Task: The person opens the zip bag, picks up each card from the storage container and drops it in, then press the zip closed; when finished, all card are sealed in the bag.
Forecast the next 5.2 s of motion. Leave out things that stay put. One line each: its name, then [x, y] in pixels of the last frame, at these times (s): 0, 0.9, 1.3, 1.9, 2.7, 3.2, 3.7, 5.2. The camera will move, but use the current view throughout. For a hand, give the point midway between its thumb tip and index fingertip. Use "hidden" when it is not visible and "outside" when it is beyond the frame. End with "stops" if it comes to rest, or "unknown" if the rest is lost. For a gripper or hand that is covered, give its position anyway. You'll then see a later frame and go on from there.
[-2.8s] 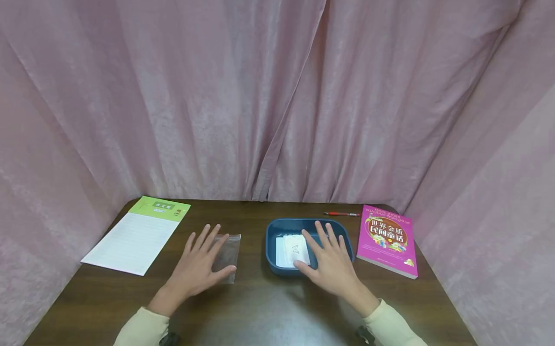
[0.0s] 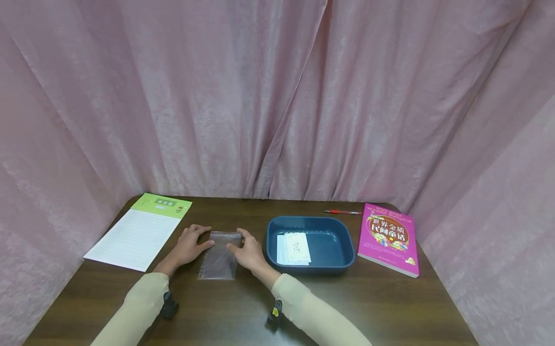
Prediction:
clear plastic zip bag: [219, 256] [218, 259] [217, 261] [222, 249] [242, 253] [256, 262] [269, 271] [269, 283]
left hand: [210, 233] [208, 236] [205, 233] [206, 226] [225, 232] [243, 245] [256, 254] [266, 267]
right hand: [231, 236] [233, 236] [229, 239] [231, 231] [252, 241] [269, 254] [278, 268] [275, 280]

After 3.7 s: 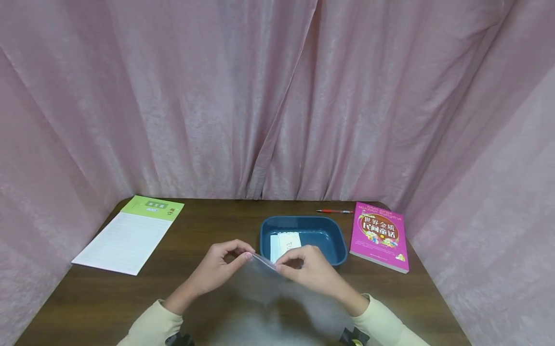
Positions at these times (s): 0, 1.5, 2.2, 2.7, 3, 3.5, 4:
clear plastic zip bag: [263, 270] [264, 283] [265, 281] [264, 282] [262, 286] [262, 284] [268, 292]
left hand: [250, 254] [260, 267] [258, 269] [255, 273] [252, 279] [252, 279] [253, 284]
right hand: [272, 267] [269, 279] [266, 281] [264, 285] [265, 284] [268, 277] [272, 274]

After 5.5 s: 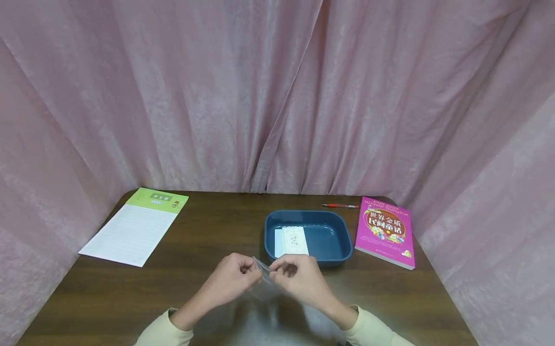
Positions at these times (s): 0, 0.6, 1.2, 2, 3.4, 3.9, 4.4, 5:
clear plastic zip bag: [265, 283] [267, 282] [269, 281] [270, 282] [268, 278] [265, 272] [262, 268] [261, 268]
left hand: [256, 277] [254, 261] [253, 265] [259, 267] [256, 264] [248, 256] [245, 254] [243, 254]
right hand: [268, 272] [266, 274] [273, 263] [276, 263] [271, 260] [278, 250] [297, 235] [301, 226]

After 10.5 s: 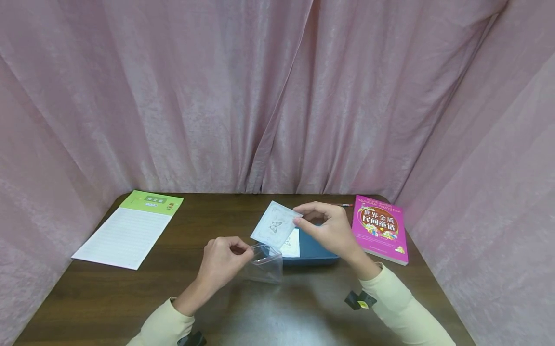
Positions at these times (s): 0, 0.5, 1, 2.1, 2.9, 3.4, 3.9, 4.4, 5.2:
white card with a drawing: [276, 226] [274, 233] [278, 235] [277, 241] [274, 241] [273, 245] [272, 245] [271, 249] [267, 266]
right hand: [292, 216] [288, 223] [291, 226] [286, 232] [283, 231] [286, 234] [284, 235] [280, 240] [276, 246]

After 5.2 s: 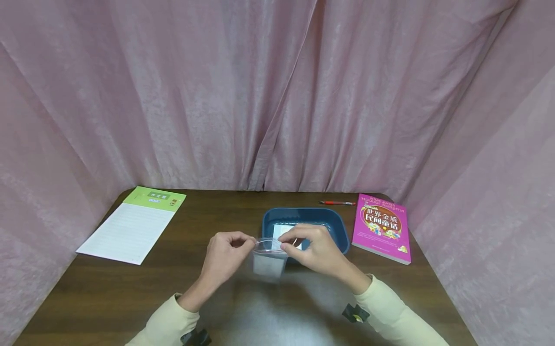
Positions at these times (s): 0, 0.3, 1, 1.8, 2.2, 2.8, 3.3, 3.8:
white card with a drawing: [269, 263] [266, 263] [259, 263] stops
right hand: [277, 244] [281, 240] [297, 220] [295, 223] [294, 228] [293, 232] [296, 225] [303, 218]

